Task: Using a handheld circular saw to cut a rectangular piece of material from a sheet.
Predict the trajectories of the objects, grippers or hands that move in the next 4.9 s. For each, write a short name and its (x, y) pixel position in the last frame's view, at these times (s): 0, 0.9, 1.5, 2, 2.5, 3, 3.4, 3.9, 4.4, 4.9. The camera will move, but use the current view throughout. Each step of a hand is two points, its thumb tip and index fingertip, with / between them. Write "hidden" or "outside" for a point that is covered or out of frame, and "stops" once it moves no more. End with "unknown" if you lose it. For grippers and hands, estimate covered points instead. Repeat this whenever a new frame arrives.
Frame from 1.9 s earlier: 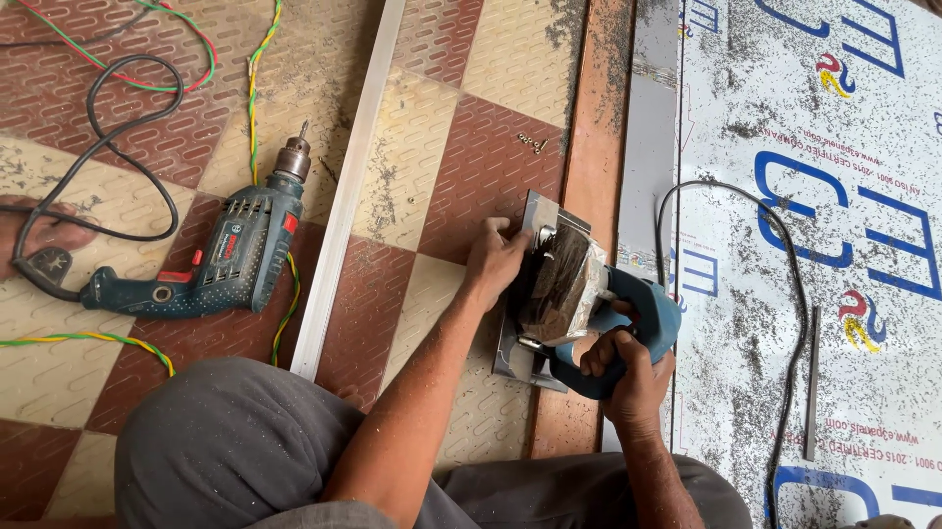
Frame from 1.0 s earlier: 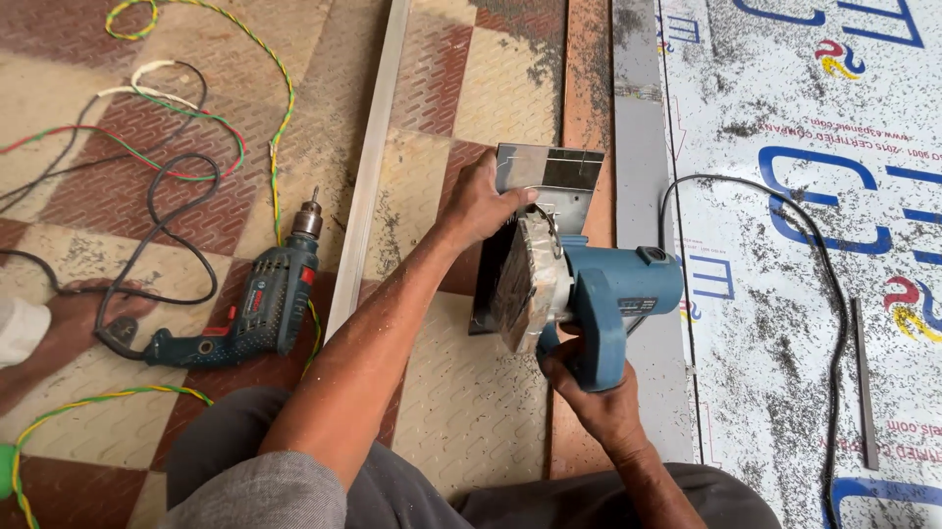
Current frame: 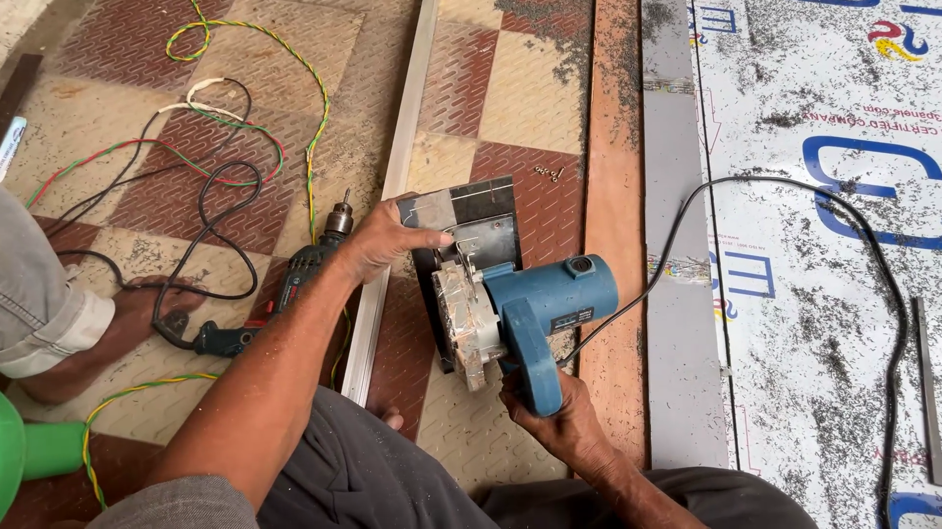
blue circular saw with base plate: (503, 301) (497, 300) (512, 309) (503, 298) (498, 296) (500, 306) (502, 306) (498, 301) (489, 312) (489, 316)
left hand: (445, 244)/(446, 215) (470, 242)/(448, 207) (490, 241)/(469, 206) (478, 239)/(457, 204) (480, 234)/(463, 199) (481, 239)/(462, 209) (484, 237)/(467, 199) (479, 234)/(467, 192) (478, 239)/(467, 213) (480, 246)/(469, 223)
right hand: (506, 404)/(508, 392) (507, 407)/(510, 396) (514, 426)/(522, 353) (563, 163)/(569, 153) (535, 158)/(537, 162) (508, 230)/(499, 226) (507, 231)/(498, 230) (497, 240)/(492, 236) (494, 246)/(481, 241) (493, 252)/(481, 251)

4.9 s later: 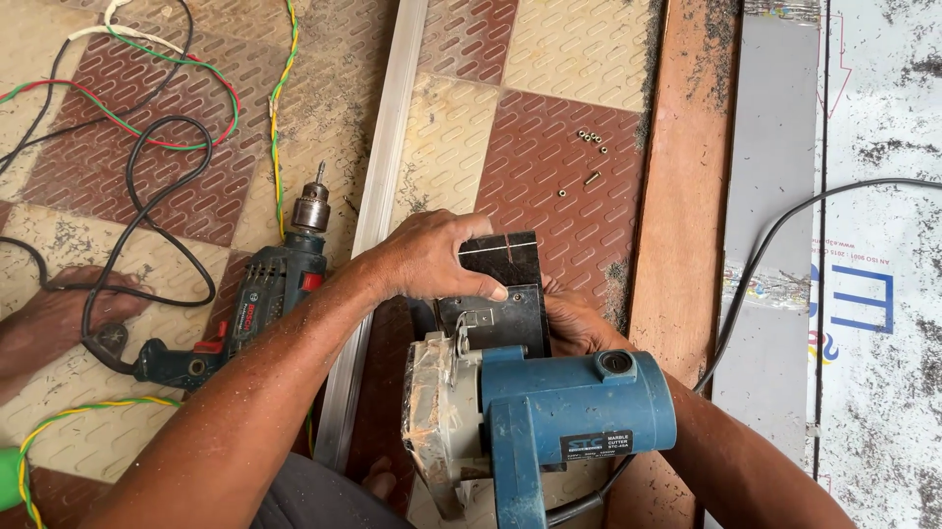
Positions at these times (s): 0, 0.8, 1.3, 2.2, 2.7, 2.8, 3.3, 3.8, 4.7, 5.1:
blue circular saw with base plate: (508, 391) (509, 379) (517, 388) (520, 380) (527, 387) stops
small metal nut: (561, 193) (561, 193) (561, 193) (557, 191) (502, 283) (483, 300) hidden hidden hidden hidden
left hand: (495, 302)/(482, 258) (486, 294)/(472, 250) (489, 301)/(493, 253) (487, 306)/(498, 262) (491, 302)/(496, 247) (493, 304)/(502, 259) (493, 306)/(505, 262) (493, 309)/(502, 257) (493, 308)/(499, 267) (492, 309)/(497, 250)
right hand: (515, 292)/(500, 285) (521, 311)/(499, 304) (527, 310)/(509, 297) (571, 200)/(563, 181) (535, 280)/(518, 273) (512, 302)/(503, 295) (512, 319)/(496, 304) (510, 322)/(492, 313) (509, 329)/(531, 302) (516, 311)/(487, 307)

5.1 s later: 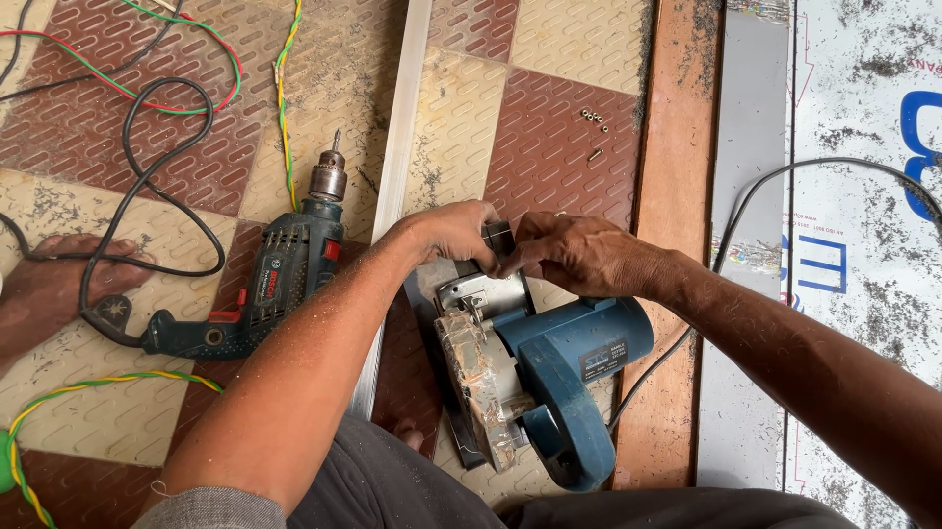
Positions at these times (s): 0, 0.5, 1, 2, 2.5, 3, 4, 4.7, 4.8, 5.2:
left hand: (491, 280)/(491, 221) (489, 276)/(495, 233) (490, 273)/(497, 240) (490, 271)/(497, 242) (504, 254)/(506, 237) (508, 245)/(500, 233) (493, 273)/(502, 257) (494, 276)/(499, 250) stops
right hand: (527, 280)/(498, 276) (529, 275)/(507, 276) (539, 257)/(526, 267) (531, 270)/(518, 280) (596, 441)/(612, 387) (548, 424)/(575, 363) (544, 434)/(568, 363) (542, 272)/(503, 277) (537, 273)/(502, 279) (533, 267)/(520, 278)

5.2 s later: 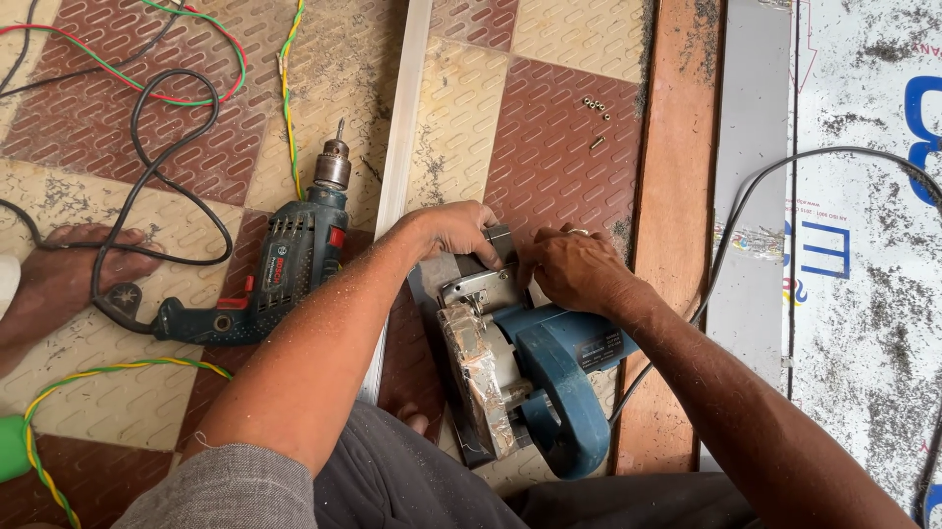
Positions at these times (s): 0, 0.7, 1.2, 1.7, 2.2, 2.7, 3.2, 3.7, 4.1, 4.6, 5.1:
small metal bolt: (596, 143) (596, 143) (596, 143) (596, 143) (596, 143) (596, 143) (596, 143) (596, 143) (596, 143) (590, 130) (628, 218)
right hand: (533, 263)/(521, 274) (541, 264)/(522, 267) (530, 271)/(516, 267) (538, 266)/(512, 266) (546, 265)/(507, 272) (517, 281)/(505, 275) (509, 283)/(483, 279) (510, 280)/(481, 279) (500, 281)/(494, 270) (592, 145)/(578, 130) (634, 224)/(630, 218)

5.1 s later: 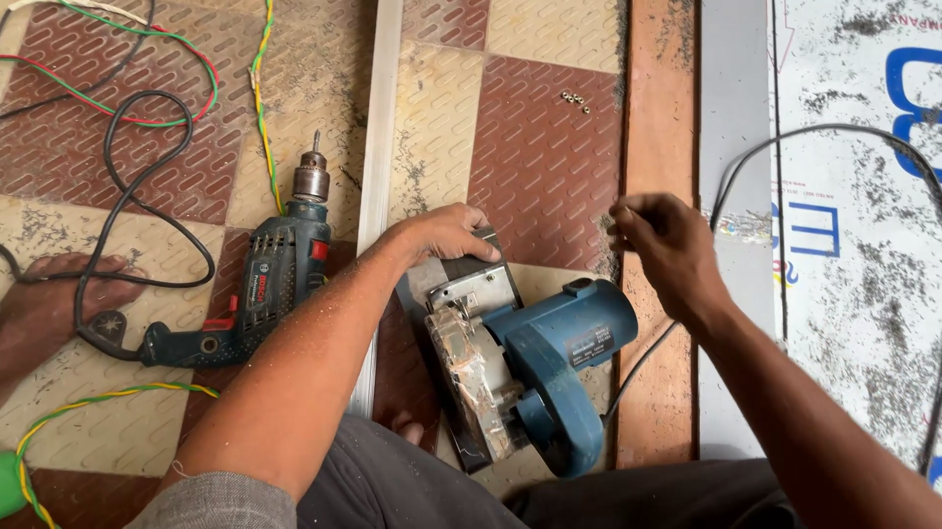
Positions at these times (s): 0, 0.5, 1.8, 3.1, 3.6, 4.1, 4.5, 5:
blue circular saw with base plate: (512, 350) (508, 337) (569, 391) (592, 329) (568, 343) (542, 316) (522, 298) (526, 292)
left hand: (494, 258)/(489, 247) (501, 230)/(492, 228) (477, 420)/(416, 402) (524, 440)/(485, 400) (520, 442)/(531, 431) (511, 445)/(513, 432) (508, 437)/(505, 427) (510, 437)/(508, 424)
right hand: (623, 218)/(619, 212) (531, 486)/(574, 420) (567, 469)/(594, 435) (645, 248)/(619, 262) (574, 317)/(582, 311) (808, 447)/(809, 417) (554, 382)/(543, 379) (544, 378)/(541, 368)

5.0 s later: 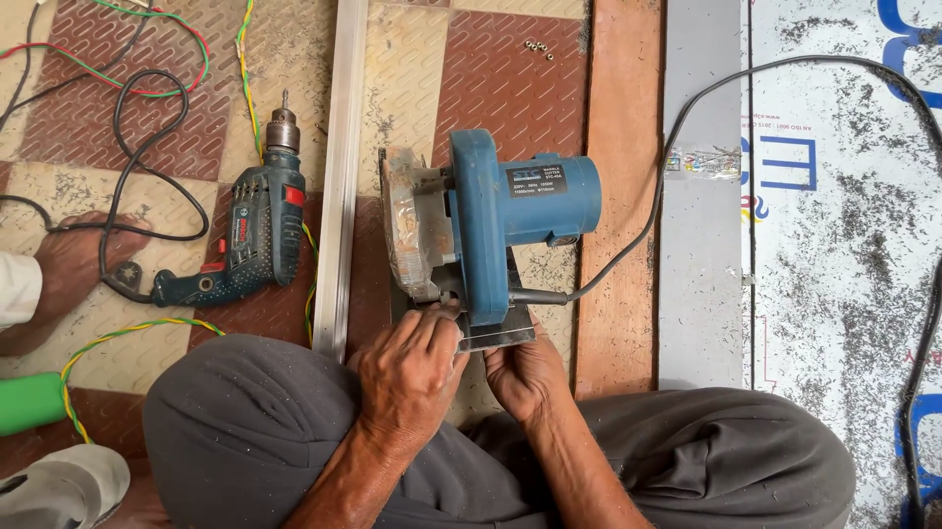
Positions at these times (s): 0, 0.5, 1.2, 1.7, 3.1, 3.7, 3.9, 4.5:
blue circular saw with base plate: (480, 223) (473, 222) (477, 218) (475, 218) (477, 210) (479, 196) stops
left hand: (460, 345)/(449, 328) (464, 342)/(450, 320) (466, 343)/(450, 324) (464, 337)/(449, 324) (471, 338)/(460, 308) (513, 305)/(460, 270) (512, 299)/(476, 276) (519, 315)/(466, 256)
right hand: (509, 307)/(507, 298) (506, 310)/(500, 308) (500, 312)/(499, 306) (506, 311)/(504, 302) (522, 305)/(521, 292) (531, 301)/(536, 282) (534, 302)/(534, 281) (529, 290)/(527, 275)

